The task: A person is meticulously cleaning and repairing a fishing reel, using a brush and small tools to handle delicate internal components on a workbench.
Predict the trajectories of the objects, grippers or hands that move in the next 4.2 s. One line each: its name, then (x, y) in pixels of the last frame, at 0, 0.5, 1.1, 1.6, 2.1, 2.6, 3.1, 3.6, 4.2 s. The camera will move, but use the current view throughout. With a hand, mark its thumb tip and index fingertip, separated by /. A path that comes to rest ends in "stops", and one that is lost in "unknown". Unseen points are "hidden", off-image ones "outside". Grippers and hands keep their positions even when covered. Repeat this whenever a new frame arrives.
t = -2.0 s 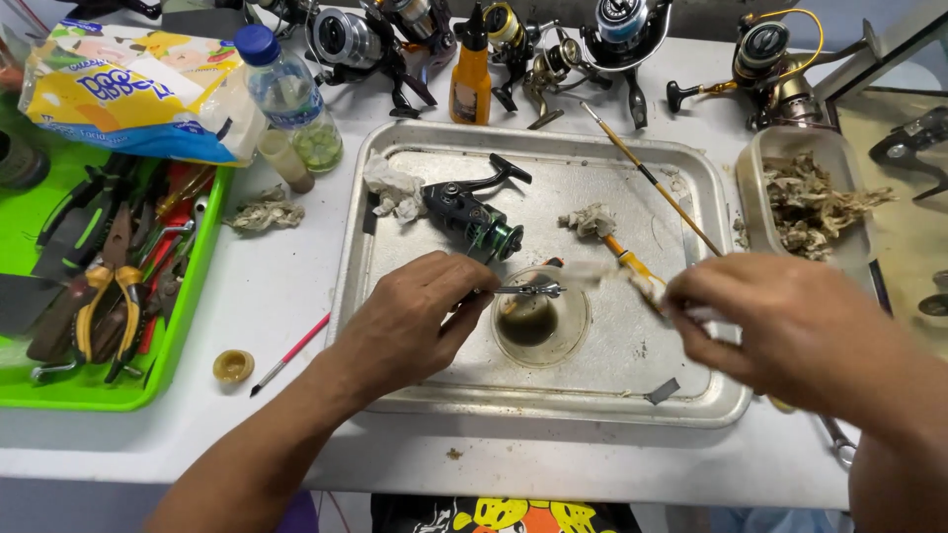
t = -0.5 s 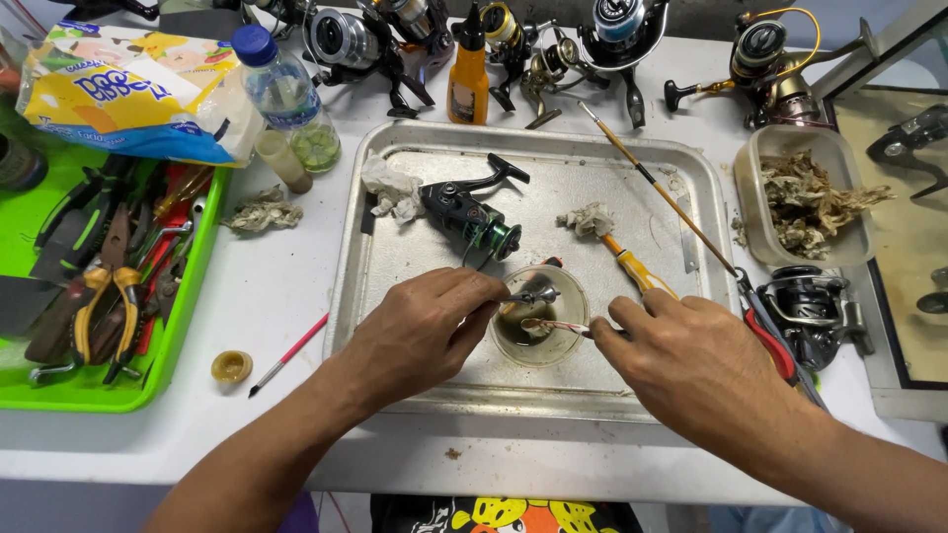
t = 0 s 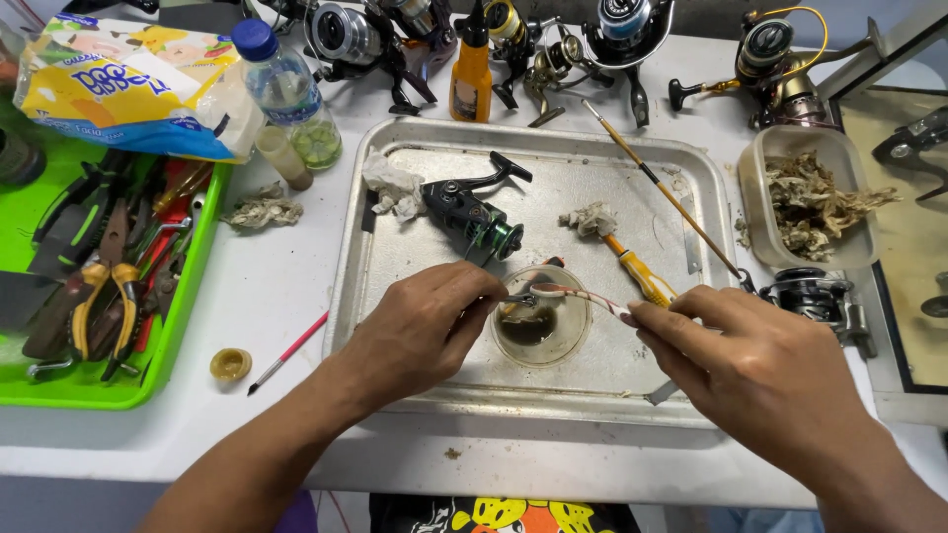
white and red toothbrush: (622, 312) (619, 318) (606, 318) (609, 321) (611, 327) (593, 327) (668, 308) (621, 327) (589, 313)
metal reel crank handle: (501, 299) (504, 307) (497, 306) (497, 306) (495, 288) (498, 312) (498, 305) (505, 314) (522, 343)
left hand: (492, 305)/(499, 299) (494, 311)/(501, 305) (493, 308)/(498, 306) (491, 307)/(499, 304) (471, 282)/(497, 276) (496, 322)/(503, 314) (496, 313)/(486, 307) (503, 319)/(488, 325) (523, 344)/(516, 340)
right hand: (645, 332)/(636, 314) (642, 334)/(634, 317) (624, 334)/(617, 319) (627, 335)/(615, 318) (633, 338)/(624, 326) (624, 337)/(620, 329) (695, 335)/(688, 315) (647, 358)/(628, 337) (587, 349)/(585, 334)

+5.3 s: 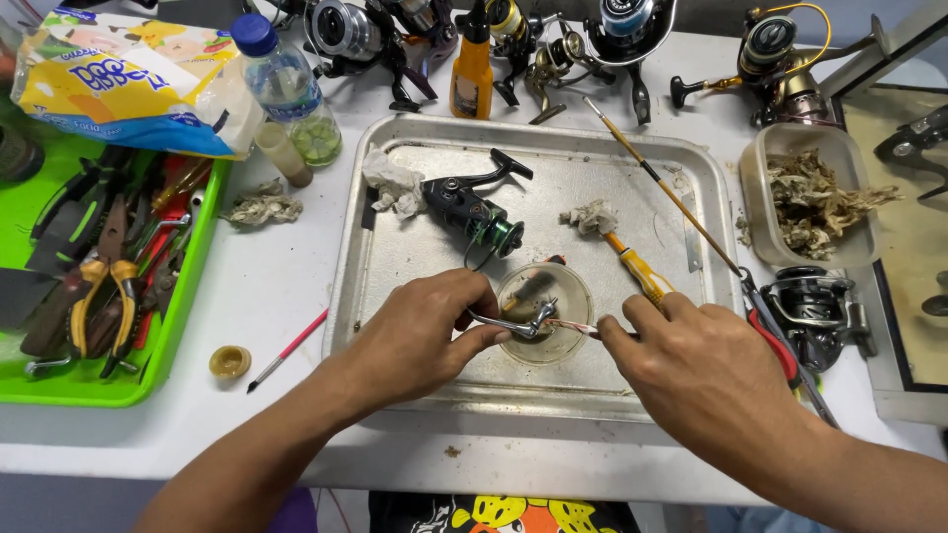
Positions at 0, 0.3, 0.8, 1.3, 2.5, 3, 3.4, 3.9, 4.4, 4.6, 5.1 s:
white and red toothbrush: (595, 332) (600, 332) (619, 338) (605, 341) (596, 336) (612, 337) (597, 331) (604, 335) (648, 310) (646, 312) (623, 316)
metal reel crank handle: (501, 323) (499, 319) (503, 321) (508, 329) (503, 321) (505, 323) (504, 320) (507, 321) (519, 322) (523, 316) (514, 301)
left hand: (506, 336)/(486, 324) (506, 334)/(482, 324) (510, 332)/(483, 329) (513, 338)/(489, 333) (512, 328)/(488, 327) (515, 330)/(486, 328) (513, 326)/(490, 327) (517, 328)/(491, 327) (514, 327)/(500, 322) (499, 312)/(522, 298) (498, 308)/(497, 321)
right hand: (645, 336)/(630, 339) (639, 348)/(630, 336) (640, 364)/(634, 342) (626, 366)/(611, 336) (614, 360)/(602, 331) (635, 363)/(620, 337) (619, 352)/(602, 330) (625, 362)/(607, 335) (671, 345)/(652, 312) (667, 345)/(653, 313) (650, 346)/(630, 316)

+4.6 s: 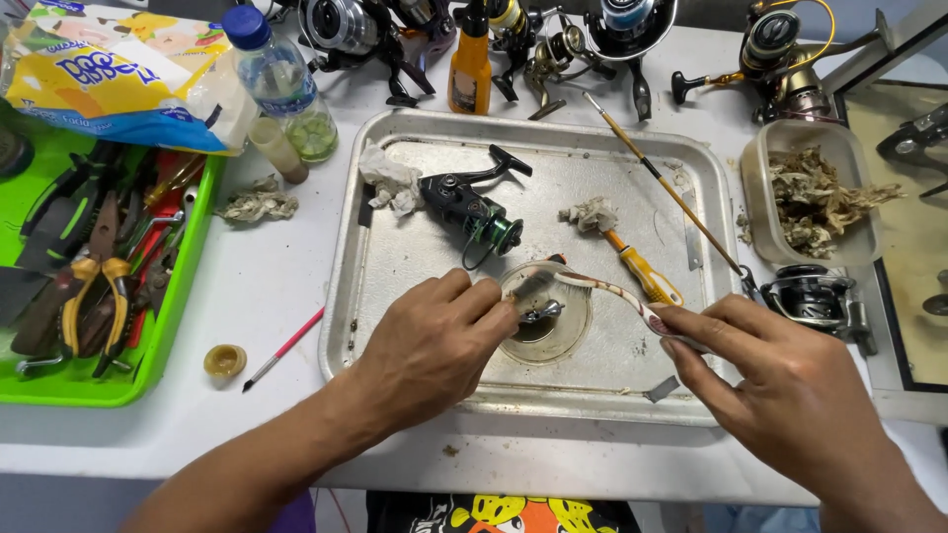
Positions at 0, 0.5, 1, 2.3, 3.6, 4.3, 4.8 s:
white and red toothbrush: (646, 312) (623, 317) (608, 343) (598, 300) (652, 321) (622, 312) (621, 306)
left hand: (497, 312)/(520, 298) (496, 309)/(495, 322) (488, 298)/(489, 321) (506, 301)/(532, 288) (496, 290)/(515, 283) (496, 295)/(522, 297) (505, 304)/(526, 299)
right hand: (667, 346)/(652, 314) (649, 346)/(629, 317) (640, 358)/(617, 335) (609, 329)/(599, 305) (671, 338)/(670, 323) (637, 322)/(625, 306) (634, 315)/(622, 300)

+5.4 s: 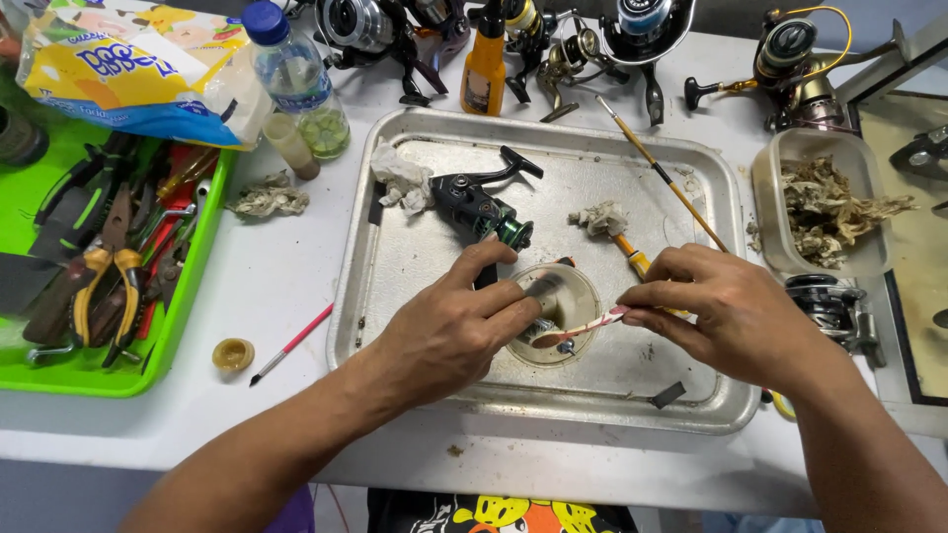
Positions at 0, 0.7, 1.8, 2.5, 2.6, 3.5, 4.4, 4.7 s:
white and red toothbrush: (615, 314) (623, 307) (611, 310) (614, 309) (613, 309) (612, 288) (638, 318) (633, 324)
metal reel crank handle: (539, 324) (538, 323) (538, 324) (541, 322) (541, 324) (543, 306) (528, 312) (527, 312)
left hand: (523, 303)/(537, 304) (524, 301)/(530, 303) (523, 308)/(538, 300) (528, 314)/(542, 302) (528, 313)/(541, 304) (521, 308)/(546, 316) (570, 352)/(520, 341) (552, 355)/(522, 342)
right hand: (626, 320)/(618, 304) (638, 310)/(630, 298) (626, 316)/(616, 299) (630, 313)/(617, 299) (627, 313)/(614, 296) (605, 324)/(599, 329) (640, 332)/(631, 320) (637, 336)/(633, 320)

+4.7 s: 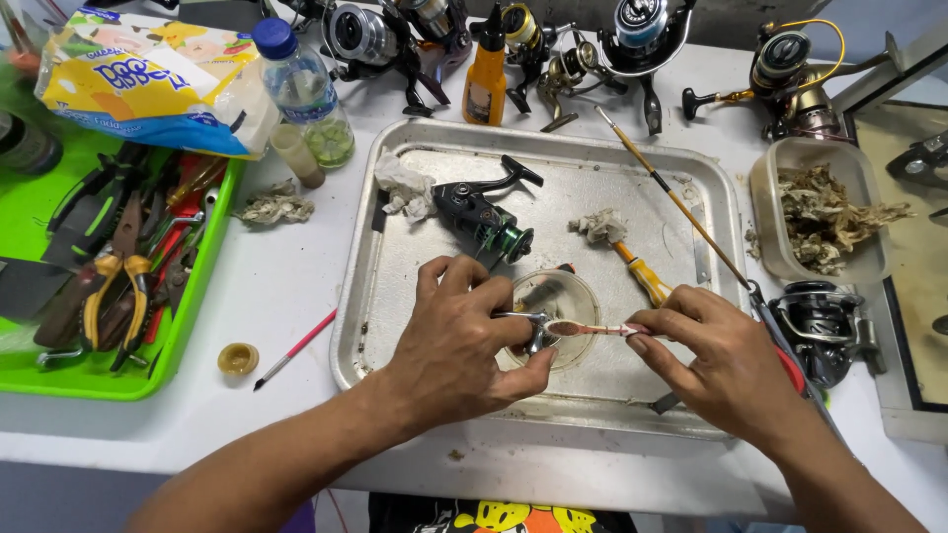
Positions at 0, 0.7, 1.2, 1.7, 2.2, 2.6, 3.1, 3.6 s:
white and red toothbrush: (630, 329) (623, 326) (650, 314) (618, 320) (647, 298) (603, 335) (631, 331) (620, 329)
metal reel crank handle: (524, 317) (531, 326) (531, 324) (533, 328) (532, 319) (510, 297) (513, 309) (527, 326)
left hand: (550, 359)/(520, 346) (549, 367)/(513, 361) (532, 353)/(511, 358) (529, 337)/(506, 358) (526, 345)/(515, 339) (519, 339)/(500, 308) (513, 333)/(488, 325) (525, 317)/(517, 350)
right hand: (634, 341)/(630, 324) (627, 337)/(625, 321) (650, 323)/(641, 310) (620, 330)/(612, 314) (656, 321)/(656, 300) (631, 330)/(641, 345) (629, 335)/(667, 338) (624, 344)/(623, 333)

